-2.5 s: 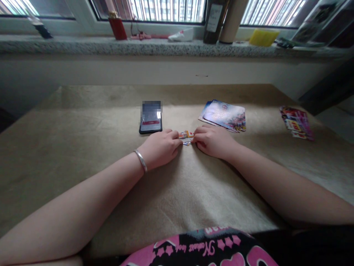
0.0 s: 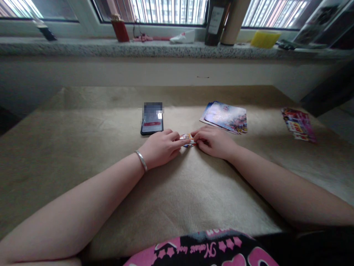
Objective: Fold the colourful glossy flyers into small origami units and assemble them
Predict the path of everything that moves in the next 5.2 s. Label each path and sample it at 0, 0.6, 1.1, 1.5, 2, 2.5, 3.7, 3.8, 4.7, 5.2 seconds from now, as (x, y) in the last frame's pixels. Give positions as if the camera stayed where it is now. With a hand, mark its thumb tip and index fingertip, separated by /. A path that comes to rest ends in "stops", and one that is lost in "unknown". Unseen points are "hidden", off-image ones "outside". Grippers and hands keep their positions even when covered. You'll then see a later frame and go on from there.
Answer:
left hand: (180, 147)/(188, 143) (179, 147)/(187, 145) (184, 147)/(189, 144) (184, 147)/(186, 143) (188, 161)/(185, 148) (176, 144)/(187, 139) (184, 146)/(180, 146) (184, 147)/(180, 147) (181, 149)/(182, 147) (182, 150)/(187, 146)
right hand: (199, 143)/(194, 144) (199, 140)/(193, 142) (194, 144)/(191, 145) (193, 146)/(189, 147) (193, 147)/(189, 147) (194, 144)/(192, 142) (189, 147)/(190, 148) (189, 147)/(189, 147) (190, 144)/(194, 144) (192, 143)/(198, 145)

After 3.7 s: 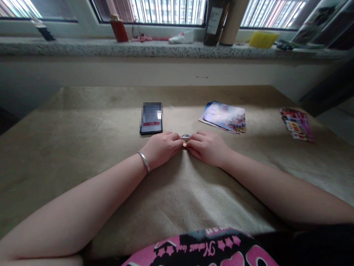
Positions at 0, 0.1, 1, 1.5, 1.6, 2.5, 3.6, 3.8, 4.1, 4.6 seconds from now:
left hand: (183, 146)/(179, 147) (182, 147)/(179, 147) (180, 149)/(181, 147) (181, 150)/(185, 146) stops
right hand: (188, 148)/(189, 148) (187, 147)/(188, 147) (189, 144)/(193, 145) (191, 143)/(196, 146) (191, 142)/(197, 145) (192, 142)/(197, 144) (192, 144)/(192, 144) stops

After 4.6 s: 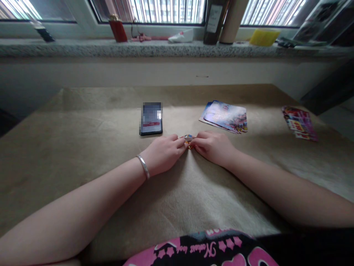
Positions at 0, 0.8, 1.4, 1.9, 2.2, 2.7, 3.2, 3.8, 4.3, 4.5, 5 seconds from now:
right hand: (194, 145)/(194, 147) (190, 146)/(191, 146) (192, 143)/(195, 146) (192, 143)/(195, 145) (192, 142)/(193, 145) (191, 143)/(193, 145) (195, 146)/(190, 148) (198, 146)/(193, 149) (200, 146)/(195, 148) (200, 147)/(197, 149) (204, 147)/(199, 149)

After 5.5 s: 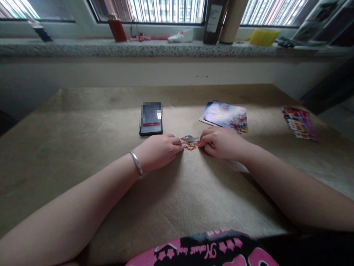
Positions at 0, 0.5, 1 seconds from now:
left hand: (176, 151)/(182, 151) (180, 151)/(187, 147) (179, 150)/(188, 146)
right hand: (206, 146)/(201, 149) (200, 149)/(191, 149) (199, 147)/(192, 149)

